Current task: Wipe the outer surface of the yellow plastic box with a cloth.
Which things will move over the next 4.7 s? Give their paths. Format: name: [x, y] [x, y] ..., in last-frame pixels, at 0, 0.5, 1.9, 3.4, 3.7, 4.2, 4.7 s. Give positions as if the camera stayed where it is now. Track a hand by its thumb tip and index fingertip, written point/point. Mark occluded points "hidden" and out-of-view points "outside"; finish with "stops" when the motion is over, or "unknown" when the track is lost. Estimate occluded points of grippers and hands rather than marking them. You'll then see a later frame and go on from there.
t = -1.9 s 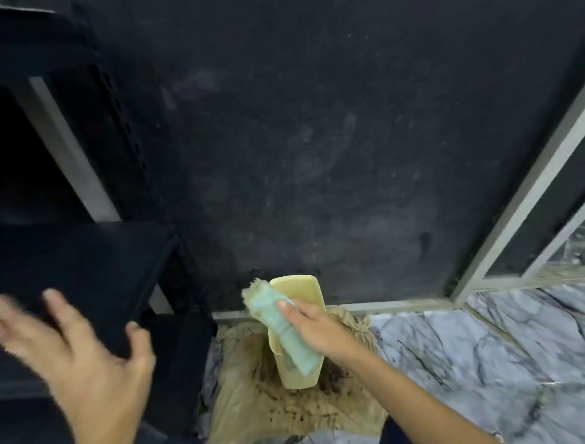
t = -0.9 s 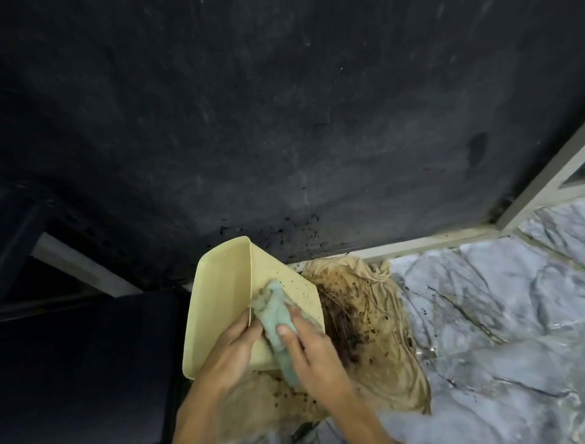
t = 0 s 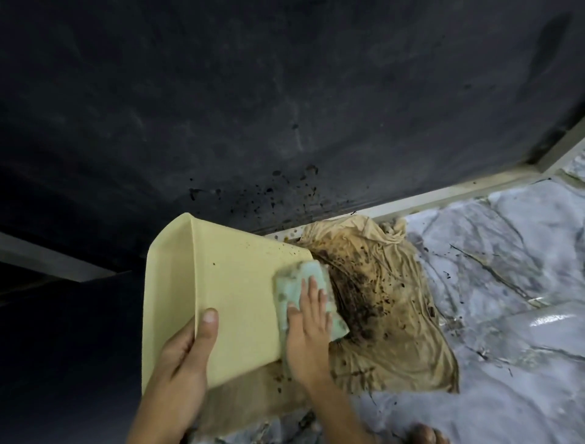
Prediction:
light green cloth: [306, 295] [298, 269] [317, 261] [369, 244] [255, 274] [325, 235] [277, 265]
yellow plastic box: [229, 302] [262, 320] [252, 319] [283, 294] [303, 287] [267, 305] [286, 297]
left hand: [208, 309]/[233, 303] [228, 328]/[247, 320] [244, 306]/[246, 315] [220, 315]/[240, 297] [203, 284]/[239, 279] [258, 296]/[251, 286] [262, 323]/[257, 289]
right hand: [293, 302]/[300, 272] [289, 270]/[296, 242] [321, 266]/[323, 246] [396, 217]/[362, 228] [232, 282]/[234, 254] [330, 230]/[348, 210] [246, 271]/[254, 238]

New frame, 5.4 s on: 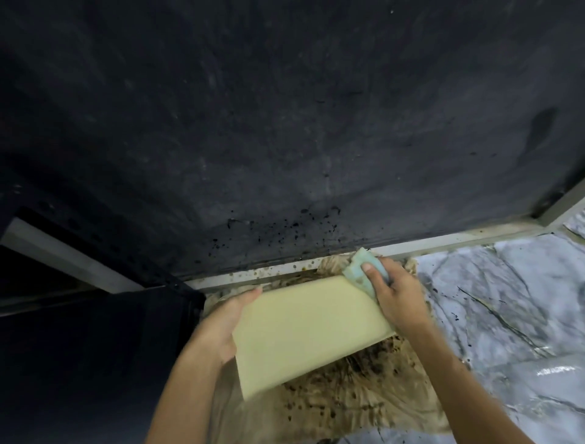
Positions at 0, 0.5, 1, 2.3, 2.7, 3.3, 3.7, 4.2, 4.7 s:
light green cloth: [364, 271] [420, 271] [302, 286] [357, 288] [386, 303] [375, 280] [314, 276] [286, 301] [297, 297]
yellow plastic box: [309, 330] [324, 322] [326, 327] [313, 324] [318, 324] [306, 317] [318, 355] [325, 343] [331, 337]
left hand: [267, 291]/[272, 302] [300, 334]/[290, 320] [298, 351]/[282, 304] [297, 365]/[292, 324] [305, 377]/[293, 327] [300, 330]/[285, 313] [258, 275]/[282, 293] [260, 318]/[272, 322] [284, 315]/[286, 306]
right hand: [368, 265]/[367, 261] [450, 252]/[415, 259] [299, 281]/[302, 261] [346, 286]/[355, 267] [399, 297]/[395, 301] [396, 269]/[372, 275] [331, 267]/[324, 285] [285, 293]/[280, 279] [280, 300]/[275, 268]

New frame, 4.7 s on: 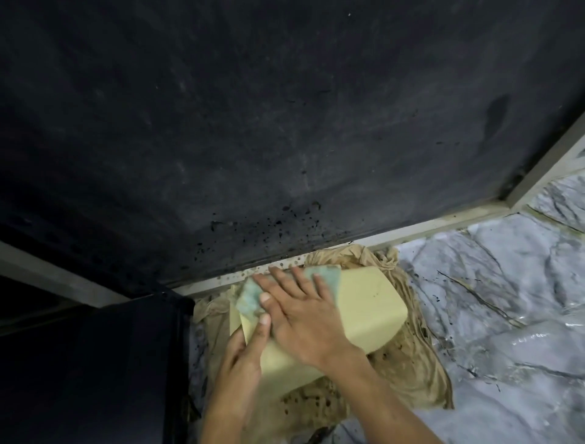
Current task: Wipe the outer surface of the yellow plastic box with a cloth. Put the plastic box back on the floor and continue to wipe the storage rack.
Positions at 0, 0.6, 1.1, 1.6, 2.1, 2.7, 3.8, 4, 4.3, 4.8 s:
light green cloth: [283, 291] [348, 284] [350, 269] [298, 274] [375, 262] [400, 225] hidden hidden hidden outside
yellow plastic box: [318, 325] [294, 327] [299, 323] [322, 316] [316, 322] [293, 291] [266, 272] stops
left hand: [271, 308]/[274, 301] [273, 331]/[266, 322] [277, 333]/[276, 321] [289, 333]/[284, 307] [289, 347]/[279, 327] [294, 343]/[324, 331] unknown
right hand: [267, 295]/[260, 265] [321, 291]/[326, 261] [360, 265]/[362, 258] [284, 282]/[277, 264] [385, 265]/[382, 276] [415, 230]/[405, 239] unknown

